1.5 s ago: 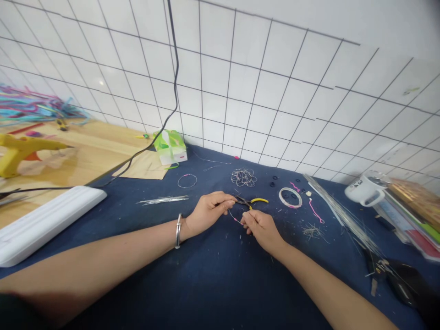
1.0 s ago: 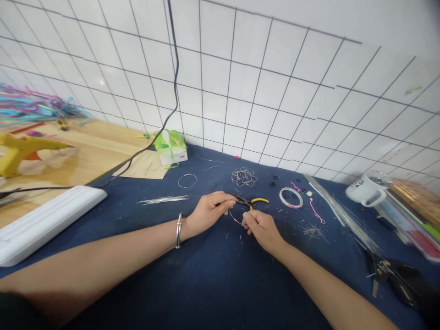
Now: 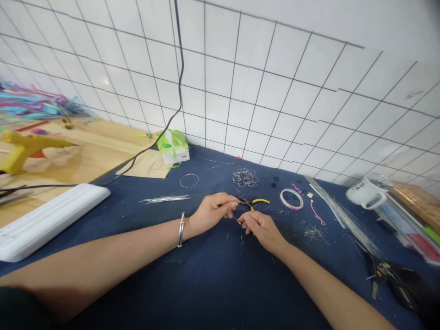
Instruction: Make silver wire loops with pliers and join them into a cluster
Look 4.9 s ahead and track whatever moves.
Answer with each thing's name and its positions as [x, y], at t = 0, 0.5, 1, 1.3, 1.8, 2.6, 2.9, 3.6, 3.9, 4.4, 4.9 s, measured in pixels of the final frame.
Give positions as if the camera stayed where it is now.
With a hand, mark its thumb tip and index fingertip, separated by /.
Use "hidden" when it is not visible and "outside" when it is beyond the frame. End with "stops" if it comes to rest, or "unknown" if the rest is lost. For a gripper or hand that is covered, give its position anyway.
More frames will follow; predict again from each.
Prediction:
silver wire loop with pink beads: [241, 213] [241, 208] [241, 209] [241, 209] [238, 202] [224, 168] [226, 172] [226, 174] [227, 175] [229, 177] [230, 176]
left hand: [235, 204]/[240, 203] [233, 198]/[237, 198] [234, 200]/[238, 200] [234, 200]/[238, 200] [231, 188]/[235, 187] [217, 161]/[224, 169] [220, 164]/[226, 172] [221, 167]/[226, 173] stops
right hand: [247, 216]/[240, 222] [252, 211]/[250, 219] [255, 210]/[254, 221] [254, 211]/[250, 219] [253, 201]/[246, 211] [238, 160]/[232, 170] [238, 163]/[230, 171] [236, 166]/[228, 175] [236, 167]/[231, 178] [236, 168]/[235, 180] [237, 168]/[236, 179]

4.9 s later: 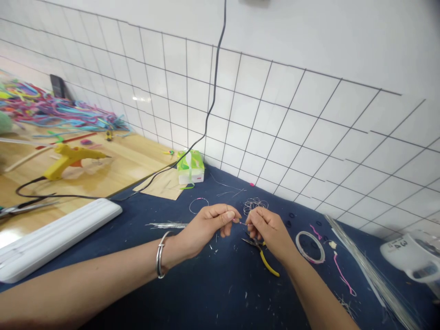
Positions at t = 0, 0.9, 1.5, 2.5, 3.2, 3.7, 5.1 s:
silver wire loop with pink beads: [243, 222] [240, 219] [238, 220] [239, 294] [236, 286] [232, 293] [228, 284]
yellow-handled pliers: [261, 251] [261, 251] [261, 251] [261, 251] [261, 251] [269, 261] [249, 299]
left hand: [235, 213]/[239, 219] [234, 217]/[239, 221] [234, 214]/[237, 218] [233, 279]/[240, 273] [231, 271]/[233, 275] [231, 273]/[233, 278] [227, 273]/[233, 276]
right hand: [252, 213]/[249, 225] [245, 221]/[245, 226] [249, 212]/[244, 225] [260, 291]/[251, 287] [267, 272]/[272, 243] [270, 269]/[270, 264] [245, 303]/[249, 289]

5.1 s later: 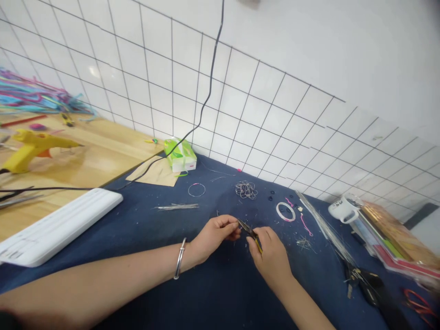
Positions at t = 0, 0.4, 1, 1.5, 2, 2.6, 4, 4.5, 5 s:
silver wire loop with pink beads: [240, 231] [242, 232] [245, 225] [246, 222] [246, 223] [250, 235] [248, 248] stops
yellow-handled pliers: [254, 237] [255, 240] [252, 238] [249, 244] [248, 247] [268, 230] [270, 233] stops
left hand: [239, 224]/[242, 227] [240, 227]/[242, 227] [241, 227]/[244, 229] [239, 224]/[244, 227] [239, 224]/[244, 227] [240, 223]/[240, 227] [248, 239]/[248, 240] [248, 240]/[248, 240] [247, 243]/[249, 241]
right hand: [252, 240]/[252, 234] [253, 242]/[252, 237] [254, 241]/[249, 246] [253, 242]/[246, 251] [255, 240]/[244, 251] [268, 230]/[267, 229] [256, 242]/[250, 247] [257, 242]/[248, 245] [258, 241]/[250, 241]

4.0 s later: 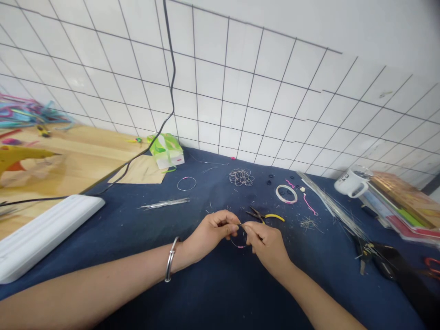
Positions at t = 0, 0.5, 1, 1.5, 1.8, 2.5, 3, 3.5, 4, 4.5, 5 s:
silver wire loop with pink beads: [239, 237] [239, 236] [240, 239] [239, 241] [236, 235] [232, 227] [231, 234] [221, 232] [221, 231] stops
yellow-handled pliers: [263, 217] [263, 217] [263, 217] [263, 217] [261, 217] [253, 225] [252, 226] [252, 230] [252, 231] [251, 230] [252, 226]
left hand: [239, 227]/[239, 227] [239, 228]/[239, 228] [238, 231]/[242, 229] [238, 230]/[239, 230] [234, 225]/[234, 224] [229, 218]/[231, 216] [231, 223]/[230, 225] [232, 228]/[229, 228] [232, 227]/[228, 228] [232, 225]/[230, 229] [228, 222]/[228, 227]
right hand: [248, 229]/[242, 235] [249, 229]/[241, 233] [250, 228]/[242, 228] [253, 225]/[248, 228] [264, 225]/[263, 212] [252, 226]/[252, 222] [250, 229]/[250, 225] [250, 233]/[250, 228] [249, 233]/[251, 231] [249, 232]/[252, 232] [250, 230]/[252, 225]

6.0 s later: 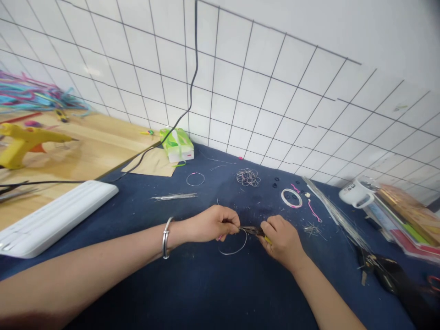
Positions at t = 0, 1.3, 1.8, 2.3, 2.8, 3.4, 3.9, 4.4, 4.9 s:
silver wire loop with pink beads: [233, 241] [235, 218] [238, 218] [238, 217] [237, 218] [236, 214] [230, 215] [229, 217] [227, 218]
yellow-handled pliers: [261, 234] [274, 211] [274, 211] [274, 211] [274, 211] [274, 215] [262, 210] [252, 213] [249, 213]
left hand: [238, 229]/[236, 234] [236, 208]/[237, 211] [238, 210]/[238, 214] [237, 207]/[235, 213] [235, 211]/[235, 215] [232, 207]/[233, 212] [229, 208]/[229, 213] [228, 209]/[230, 214] [228, 211]/[229, 217]
right hand: [261, 233]/[262, 229] [244, 211]/[240, 213] [248, 211]/[243, 213] [248, 212]/[244, 215] [246, 213]/[242, 217] [275, 220]/[277, 213] [264, 220]/[263, 206] [261, 221]/[252, 210] [260, 221]/[249, 210]

